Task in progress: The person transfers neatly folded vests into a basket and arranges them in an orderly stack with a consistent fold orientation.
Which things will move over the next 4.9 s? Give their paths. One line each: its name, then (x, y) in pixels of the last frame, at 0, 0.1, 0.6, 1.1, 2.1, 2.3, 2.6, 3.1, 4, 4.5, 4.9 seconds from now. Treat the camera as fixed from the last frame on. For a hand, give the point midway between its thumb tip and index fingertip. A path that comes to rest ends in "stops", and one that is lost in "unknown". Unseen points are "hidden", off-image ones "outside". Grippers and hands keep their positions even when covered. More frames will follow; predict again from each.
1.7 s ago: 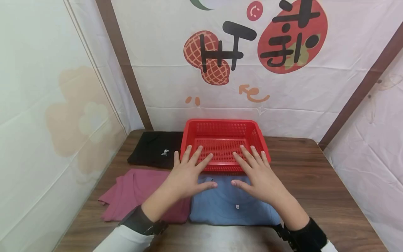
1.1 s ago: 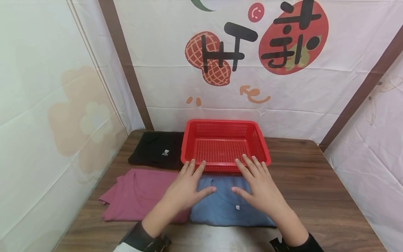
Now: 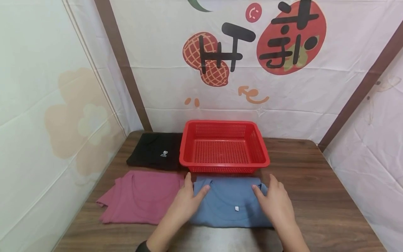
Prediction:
left hand: (190, 178) (190, 178) (191, 184) (191, 190) (192, 195) (192, 193) (192, 194) (190, 191) (190, 190) (188, 189) (187, 187)
right hand: (254, 181) (255, 182) (256, 188) (257, 197) (253, 200) (252, 199) (251, 198) (251, 195) (253, 193) (253, 193) (254, 190)

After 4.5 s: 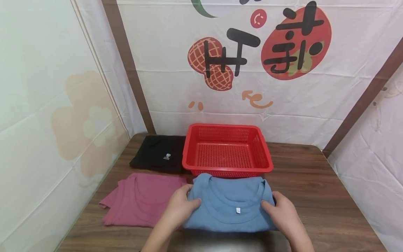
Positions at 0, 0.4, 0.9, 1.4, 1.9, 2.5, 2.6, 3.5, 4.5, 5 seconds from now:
folded blue vest: (231, 204) (231, 202) (232, 196) (232, 190) (230, 183) (230, 173) (230, 171) (231, 166) (231, 155) (230, 149)
left hand: (191, 193) (190, 190) (189, 185) (188, 179) (188, 173) (189, 164) (190, 163) (190, 157) (192, 146) (192, 141)
right hand: (256, 198) (257, 196) (258, 189) (258, 181) (256, 176) (254, 166) (253, 165) (254, 159) (253, 151) (250, 146)

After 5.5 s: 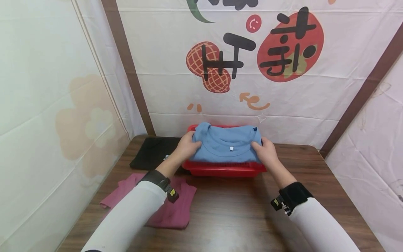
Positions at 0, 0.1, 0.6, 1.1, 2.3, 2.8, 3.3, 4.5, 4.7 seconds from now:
folded blue vest: (226, 144) (226, 144) (227, 142) (227, 144) (226, 147) (225, 149) (224, 151) stops
left hand: (191, 137) (190, 137) (192, 136) (193, 136) (193, 141) (195, 142) (195, 145) stops
right hand: (246, 141) (245, 140) (245, 139) (244, 142) (241, 144) (239, 146) (237, 148) (236, 151) (236, 153)

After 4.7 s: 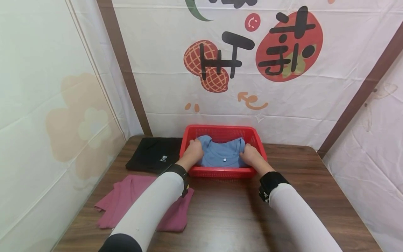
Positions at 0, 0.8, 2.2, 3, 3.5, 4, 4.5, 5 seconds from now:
left hand: (191, 147) (191, 151) (195, 154) (200, 147) (202, 151) (196, 164) (183, 175) (159, 186)
right hand: (234, 153) (233, 155) (231, 150) (231, 144) (232, 148) (229, 155) (211, 171) (181, 191)

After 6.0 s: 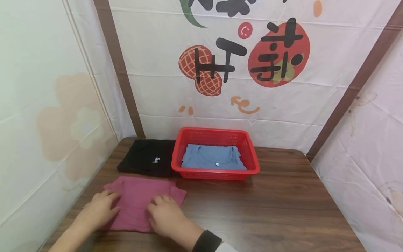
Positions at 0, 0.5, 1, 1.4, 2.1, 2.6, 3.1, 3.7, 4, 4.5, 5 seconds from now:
folded pink vest: (136, 204) (137, 203) (140, 204) (148, 206) (167, 208) (184, 208) (199, 206) (211, 207) (214, 207) stops
left hand: (112, 200) (113, 200) (118, 202) (125, 205) (145, 206) (160, 205) (174, 205) (187, 202) (192, 202) (191, 203) (177, 189)
right hand: (142, 213) (142, 215) (147, 216) (155, 218) (176, 218) (192, 218) (207, 218) (217, 219) (222, 219) (224, 213) (244, 188)

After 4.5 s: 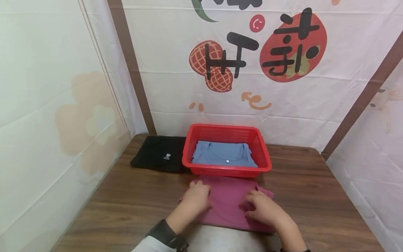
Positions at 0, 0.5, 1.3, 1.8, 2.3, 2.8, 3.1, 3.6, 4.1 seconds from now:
left hand: (202, 199) (188, 184) (191, 193) (193, 195) (191, 196) (194, 193) (194, 192) (192, 191) (191, 189)
right hand: (235, 209) (255, 185) (252, 198) (249, 201) (247, 200) (248, 200) (247, 200) (246, 198) (246, 196)

